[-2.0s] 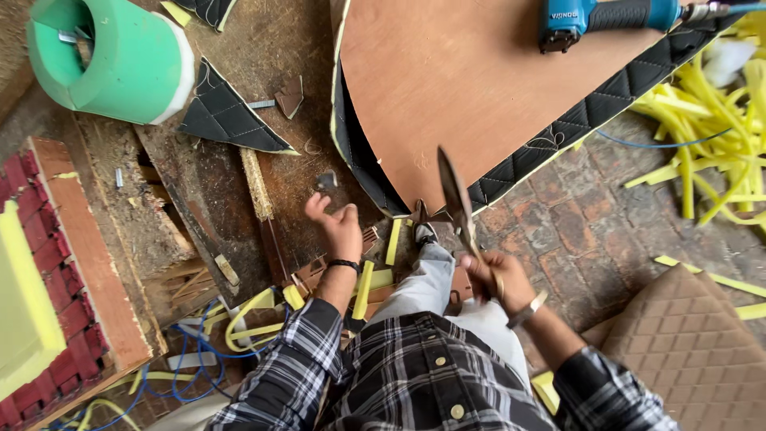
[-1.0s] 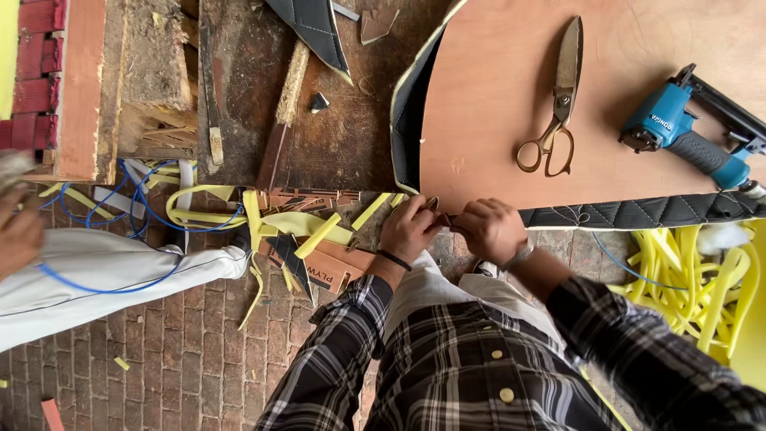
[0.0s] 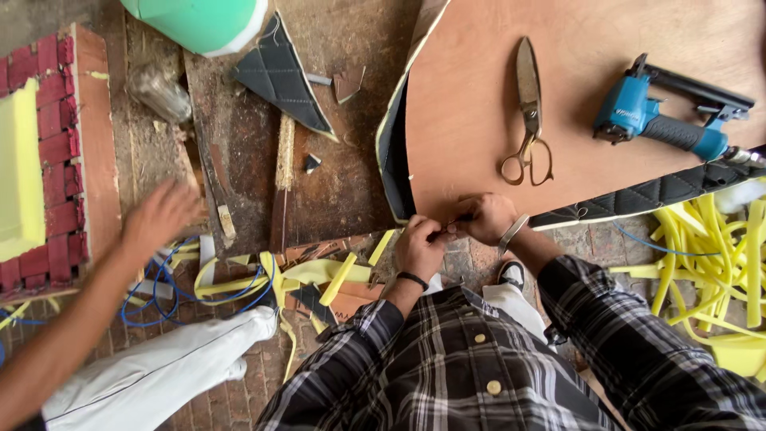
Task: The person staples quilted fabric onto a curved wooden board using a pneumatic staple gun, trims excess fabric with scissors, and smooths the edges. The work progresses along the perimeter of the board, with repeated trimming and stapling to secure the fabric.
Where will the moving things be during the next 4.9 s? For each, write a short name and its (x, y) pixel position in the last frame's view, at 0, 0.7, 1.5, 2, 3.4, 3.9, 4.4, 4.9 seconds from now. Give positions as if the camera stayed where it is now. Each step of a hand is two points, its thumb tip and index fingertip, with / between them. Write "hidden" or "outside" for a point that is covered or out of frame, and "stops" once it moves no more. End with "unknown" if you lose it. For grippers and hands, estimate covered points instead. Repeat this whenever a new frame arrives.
blue pneumatic staple gun: (661, 116) (662, 113) (474, 254) (466, 247) (743, 129) (743, 129) (743, 129) (724, 95)
wooden board with quilted fabric cover: (563, 84) (580, 65) (570, 86) (559, 92) (596, 57) (594, 49) (596, 53) (605, 56)
left hand: (448, 233)/(435, 225) (440, 223)/(425, 212) (449, 219)/(434, 210) (447, 219)/(432, 213) (483, 222)/(473, 211) (473, 224)/(501, 202) (479, 214)/(495, 216) (468, 218)/(479, 221)
right hand: (450, 227)/(450, 219) (603, 148)/(669, 83) (471, 277)/(485, 272) (472, 273)/(489, 274) (470, 211)/(500, 216) (479, 206)/(488, 200) (588, 167)/(592, 157) (687, 130)/(713, 95)

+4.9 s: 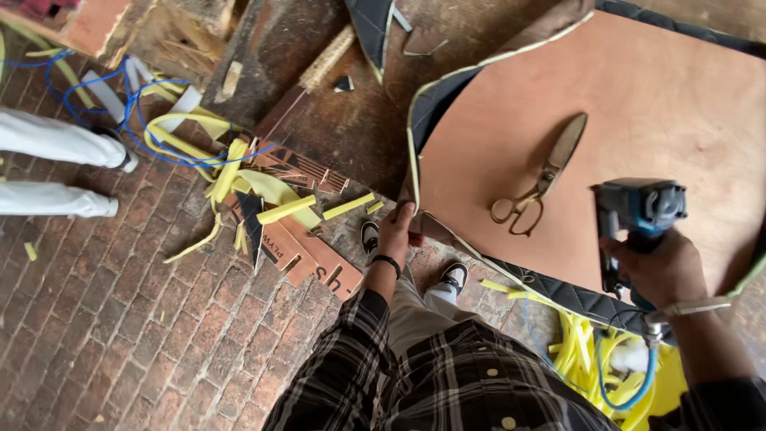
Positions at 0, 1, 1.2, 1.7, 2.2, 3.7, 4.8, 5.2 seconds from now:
blue pneumatic staple gun: (638, 221) (432, 202) (435, 196) (469, 156) (506, 114) (536, 176) (624, 208) (540, 212)
wooden board with quilted fabric cover: (592, 162) (599, 140) (607, 138) (600, 178) stops
strip of silver staples: (402, 20) (402, 20) (402, 20) (402, 20) (402, 20) (471, 148) hidden hidden
left hand: (412, 201)/(418, 213) (413, 194)/(430, 197) (412, 192)/(429, 193) (449, 196)/(423, 145) (387, 144)/(388, 138) (477, 144)/(483, 125) (492, 288)/(500, 279) (470, 236)/(487, 229)
right hand: (601, 248)/(633, 239) (465, 220)/(469, 216) (466, 217)/(473, 215) (467, 183)/(454, 155) (498, 157)/(480, 132) (515, 213)/(493, 182) (614, 218)/(597, 212) (531, 240)/(505, 216)

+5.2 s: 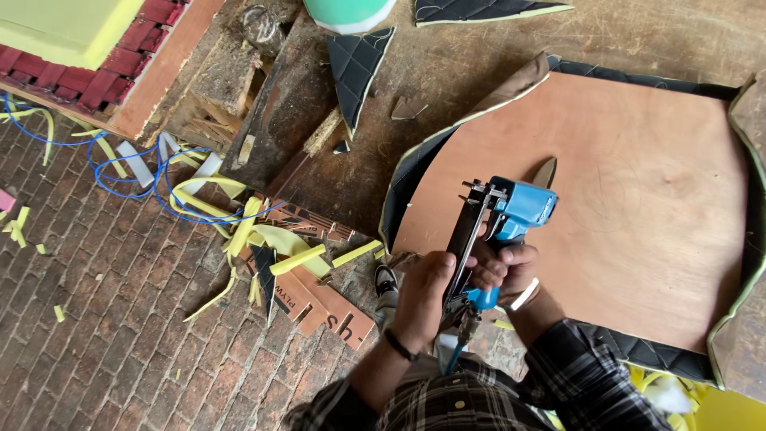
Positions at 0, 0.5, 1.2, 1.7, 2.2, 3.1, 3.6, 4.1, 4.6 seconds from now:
large metal scissors: (542, 180) (542, 180) (542, 180) (542, 180) (542, 180) (542, 180) (542, 180) (518, 220) (497, 172)
blue pneumatic staple gun: (503, 225) (458, 192) (494, 180) (494, 180) (476, 173) (429, 232) (486, 254) (580, 312) (626, 326)
wooden board with quilted fabric cover: (586, 204) (585, 184) (587, 171) (591, 176) (592, 176) (577, 165) (564, 175) (589, 203) (589, 203)
left hand: (444, 252)/(465, 246) (415, 237)/(407, 229) (436, 244)/(431, 234) (430, 237)/(443, 246) (429, 236)/(442, 240) (421, 227)/(441, 236) (407, 230)/(419, 239) (511, 247)/(493, 217) (475, 177)/(475, 169)
right hand: (510, 252)/(484, 233) (467, 220)/(464, 193) (423, 233)/(430, 237) (453, 242)/(469, 233) (481, 210)/(501, 173) (455, 251)/(463, 251) (492, 282)/(507, 286) (555, 333)/(568, 341) (578, 332)/(585, 343)

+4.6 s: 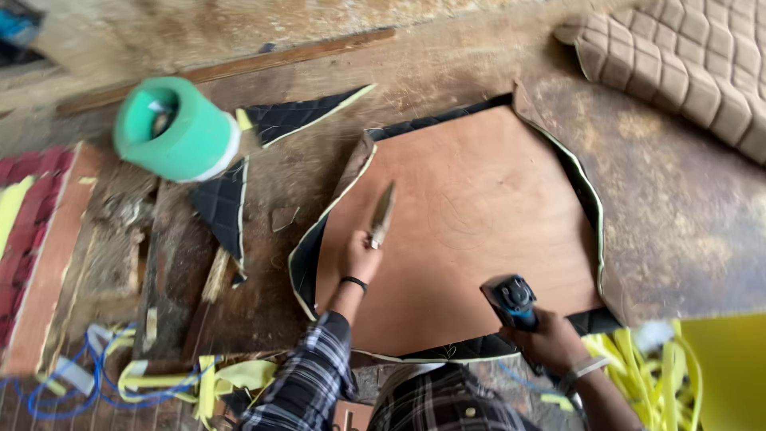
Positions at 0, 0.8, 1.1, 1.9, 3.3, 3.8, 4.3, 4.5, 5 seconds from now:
large metal scissors: (376, 236) (421, 190) (536, 250) (730, 344) (677, 404) (632, 408) (638, 363) (643, 330) (573, 275)
blue pneumatic staple gun: (515, 305) (611, 264) (676, 267) (719, 264) stops
wooden board with quilted fabric cover: (461, 233) (461, 233) (461, 233) (461, 233) (461, 233) (461, 233) (469, 246) (463, 241) (367, 169)
brown fabric offcut: hidden hidden hidden hidden hidden (532, 389) (497, 353) (466, 342) (334, 147)
left hand: (372, 246)/(370, 239) (410, 220)/(411, 209) (490, 285)/(501, 269) (689, 379)/(671, 376) (559, 349)/(558, 359) (519, 387)/(517, 394) (543, 339)/(520, 331) (523, 340)/(492, 329) (336, 203)/(311, 185)
right hand: (500, 330)/(513, 336) (596, 299)/(619, 280) (648, 295)/(667, 264) (677, 415)/(644, 403) outside outside (631, 392)/(641, 408) (629, 359)/(636, 374) (561, 294)/(570, 303)

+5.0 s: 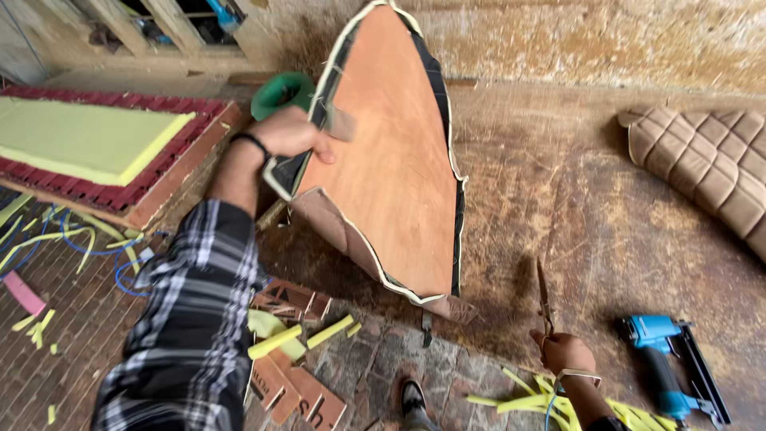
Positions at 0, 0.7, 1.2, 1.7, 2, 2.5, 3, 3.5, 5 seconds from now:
large metal scissors: (547, 317) hidden hidden (504, 240) stops
blue pneumatic staple gun: (664, 356) hidden hidden hidden hidden (638, 300) (560, 222) (416, 152) (591, 278)
wooden board with quilted fabric cover: (383, 162) (380, 132) (394, 106) (411, 97) (406, 110) (385, 129) (404, 139) (420, 104) (370, 218)
left hand: (328, 156)/(323, 145) (319, 180)/(329, 152) (310, 165)/(306, 135) (321, 163)/(315, 136) (330, 161)/(321, 140) (334, 168)/(315, 130) (354, 165)/(330, 125) (366, 186)/(337, 121) (293, 301)/(294, 298)
right hand: (533, 334)/(543, 350) (333, 180)/(321, 129) (333, 124)/(346, 184) (349, 166)/(357, 194) (349, 185)/(352, 207) (608, 331)/(645, 316) (548, 268)/(560, 266) (438, 220)/(429, 181) (585, 312)/(594, 288)

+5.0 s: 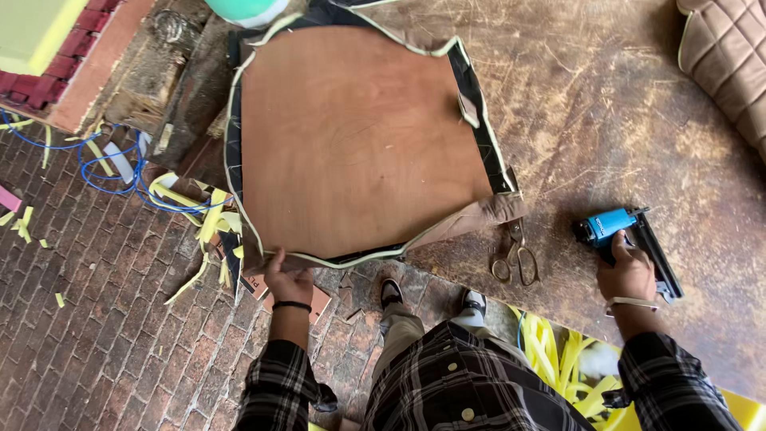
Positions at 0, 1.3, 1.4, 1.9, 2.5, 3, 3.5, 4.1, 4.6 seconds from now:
large metal scissors: (516, 235) (569, 298) (554, 288) (530, 287) (493, 319) (493, 326) (488, 322) (547, 280) (535, 284)
blue pneumatic staple gun: (619, 237) (611, 261) stops
wooden board with quilted fabric cover: (359, 144) (344, 169) (344, 169) (344, 169) (344, 169) (344, 169) (344, 169) (344, 169) (346, 197)
left hand: (277, 250)/(279, 245) (464, 272)/(467, 263) (464, 267)/(467, 257) (470, 264)/(469, 254) (467, 270)/(471, 260) (474, 271)/(479, 261) (491, 265)/(493, 255) (391, 247)/(398, 251) (356, 284)/(359, 282)
right hand: (598, 258)/(615, 232) (569, 338)/(583, 308) (561, 323)/(573, 294) (556, 304)/(559, 289) (490, 338)/(512, 333) (486, 355)/(514, 357) (484, 346)/(503, 353) (537, 307)/(551, 309) (437, 292)/(437, 285)

